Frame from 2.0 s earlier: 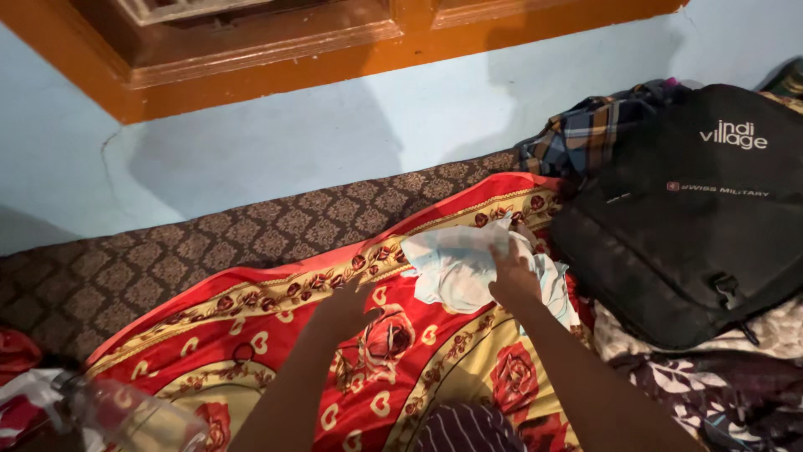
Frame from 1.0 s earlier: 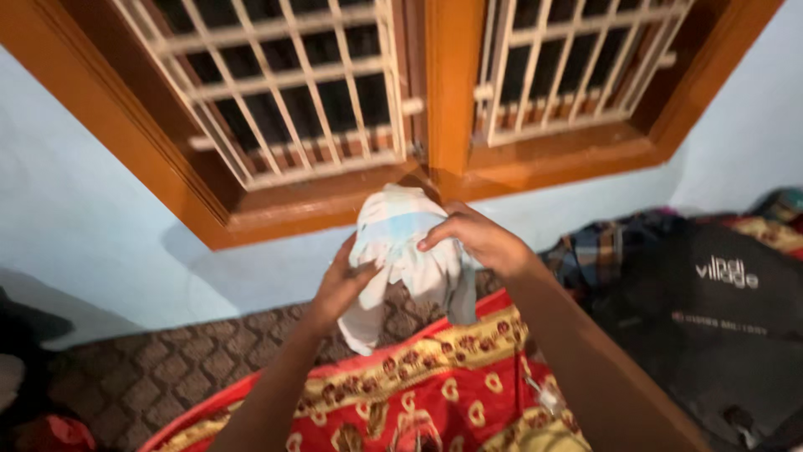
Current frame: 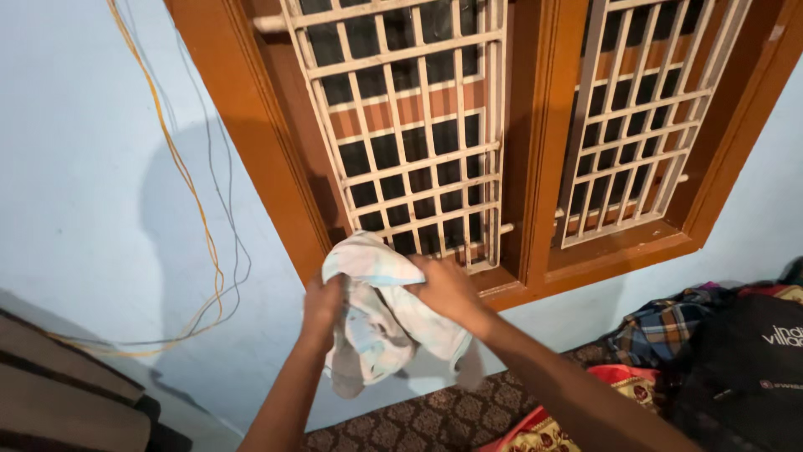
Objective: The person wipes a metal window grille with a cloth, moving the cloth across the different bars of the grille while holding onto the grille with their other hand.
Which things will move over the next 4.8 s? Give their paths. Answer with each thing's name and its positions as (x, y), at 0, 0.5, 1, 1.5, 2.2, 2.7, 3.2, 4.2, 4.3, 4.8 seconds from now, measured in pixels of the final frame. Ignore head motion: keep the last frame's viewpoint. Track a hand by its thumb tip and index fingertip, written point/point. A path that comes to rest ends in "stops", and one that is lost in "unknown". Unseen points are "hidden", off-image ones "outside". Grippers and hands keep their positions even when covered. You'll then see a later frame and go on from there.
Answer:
white and pale blue checked cloth: (379, 308) (377, 208) (353, 174) (355, 178) (366, 238) (372, 170) (389, 217) (363, 95) (366, 101) (380, 145)
left hand: (339, 273)/(341, 267) (355, 216)/(359, 200) (270, 202)/(219, 136) (251, 119)/(195, 49) (248, 103)/(236, 70) (252, 102)/(238, 69) (254, 106)/(239, 70) (253, 105)/(235, 73) (252, 107)/(234, 74) (249, 113)/(233, 73)
right hand: (408, 287)/(407, 263) (388, 261)/(392, 216) (367, 181)/(350, 170) (367, 206)/(351, 188) (376, 230)/(379, 207) (382, 175)/(364, 137) (394, 238)/(382, 210) (360, 121)/(331, 55) (359, 132)/(336, 65) (379, 148)/(366, 109)

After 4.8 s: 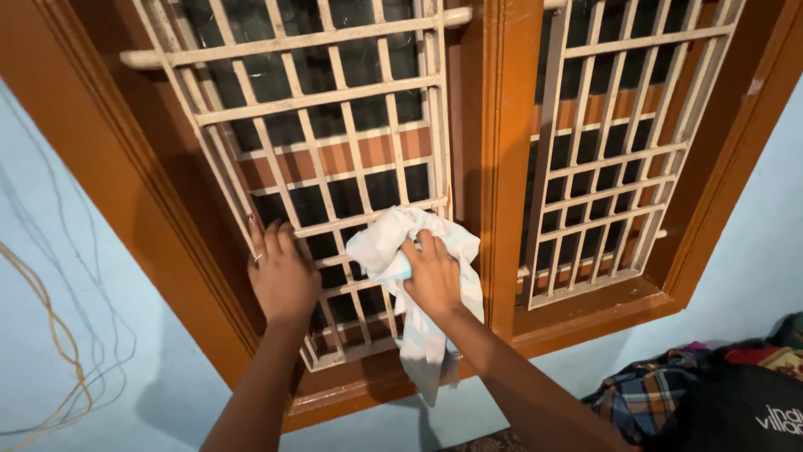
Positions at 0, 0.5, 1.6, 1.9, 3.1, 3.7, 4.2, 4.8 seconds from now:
white and pale blue checked cloth: (417, 270) (416, 280) (422, 306) (423, 312) (420, 305) (423, 335) (441, 348) (436, 333)
right hand: (415, 273)/(401, 242) (422, 293)/(415, 251) (423, 290)/(412, 257) (423, 298)/(408, 268) (425, 309)/(408, 268) (420, 326)/(404, 304) (439, 347)/(415, 319) (432, 334)/(400, 309)

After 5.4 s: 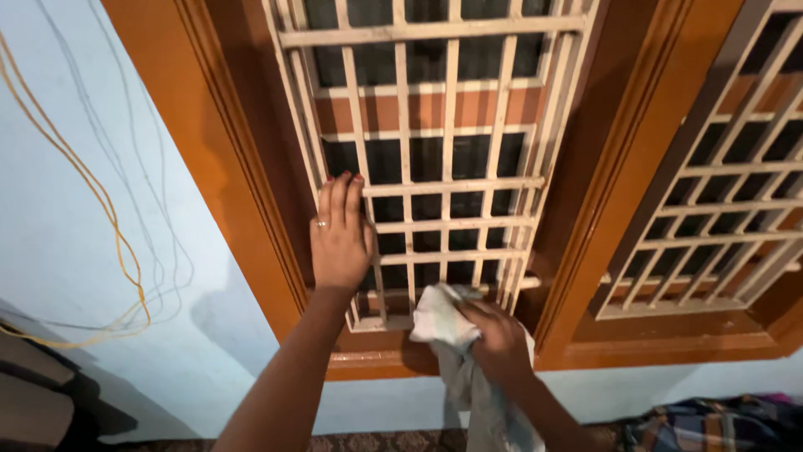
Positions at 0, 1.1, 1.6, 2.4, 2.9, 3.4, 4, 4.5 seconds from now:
white and pale blue checked cloth: (462, 342) (414, 323) (399, 338) (391, 293) (385, 275) (389, 285) (389, 252) (453, 266)
left hand: (360, 219)/(354, 176) (357, 225)/(360, 187) (352, 219)/(362, 191) (353, 208)/(359, 184) (316, 158)/(312, 144) (310, 156)/(336, 153) stops
right hand: (478, 336)/(462, 301) (408, 329)/(382, 296) (386, 357)/(371, 328) (373, 294)/(358, 275) (356, 276)/(335, 250) (376, 293)/(360, 291) (376, 254)/(328, 220) (461, 261)/(420, 250)

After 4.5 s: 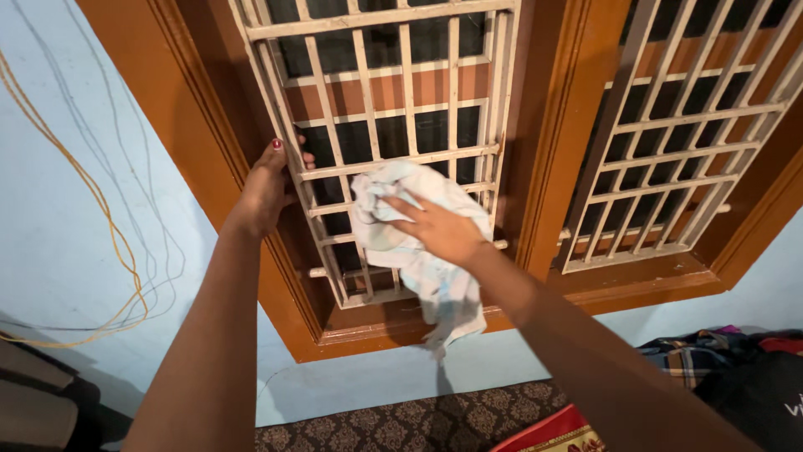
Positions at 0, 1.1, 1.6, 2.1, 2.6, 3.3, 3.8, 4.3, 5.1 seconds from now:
white and pale blue checked cloth: (420, 232) (363, 234) (456, 225) (449, 231) (379, 235) (465, 228) (401, 231) (375, 237) (450, 227)
right hand: (427, 227)/(389, 221) (322, 231)/(300, 199) (476, 225)/(413, 214) (463, 227)/(396, 211) (366, 205)/(338, 190) (493, 228)/(426, 214) (380, 213)/(360, 196) (384, 232)/(344, 232) (449, 241)/(403, 211)

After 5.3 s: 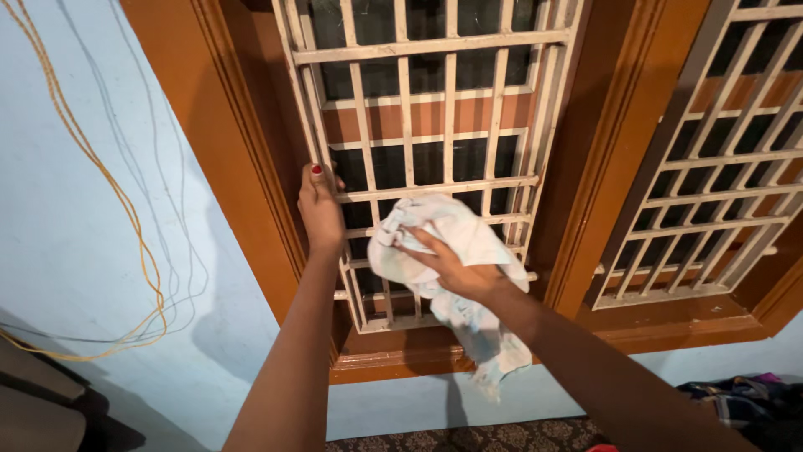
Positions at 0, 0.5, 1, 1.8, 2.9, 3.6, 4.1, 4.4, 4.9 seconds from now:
white and pale blue checked cloth: (452, 264) (410, 266) (508, 251) (411, 261) (470, 260) (434, 260) (507, 253) (485, 256) (461, 256)
right hand: (433, 281)/(404, 251) (400, 276)/(365, 250) (531, 256)/(473, 243) (389, 280)/(361, 245) (485, 267)/(428, 244) (428, 259)/(389, 245) (528, 258)/(474, 239) (486, 270)/(437, 229) (463, 264)/(422, 223)

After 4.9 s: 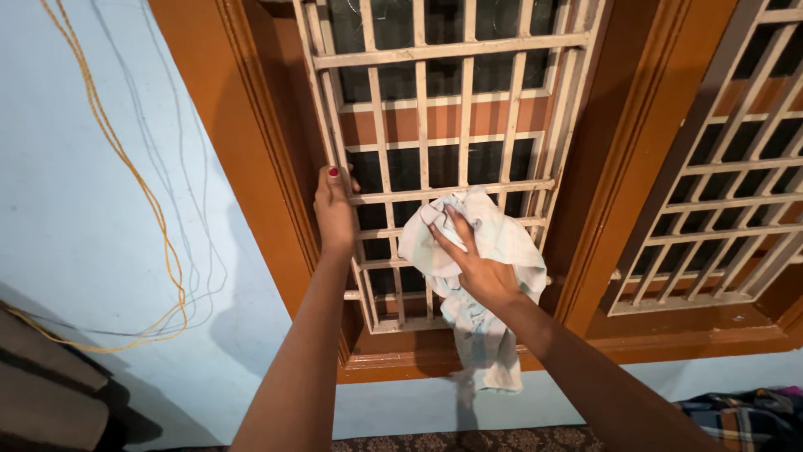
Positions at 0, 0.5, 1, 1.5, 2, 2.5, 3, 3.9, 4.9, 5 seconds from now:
white and pale blue checked cloth: (474, 264) (420, 245) (415, 254) (461, 236) (531, 235) (536, 271) (534, 192) (513, 287) (533, 185) (534, 194)
right hand: (476, 272)/(435, 229) (413, 259)/(374, 205) (385, 211)/(365, 186) (451, 243)/(414, 192) (523, 231)/(499, 182) (541, 274)/(529, 222) (532, 186)/(563, 120) (512, 259)/(541, 240) (545, 137)/(583, 99) (541, 151)/(589, 114)

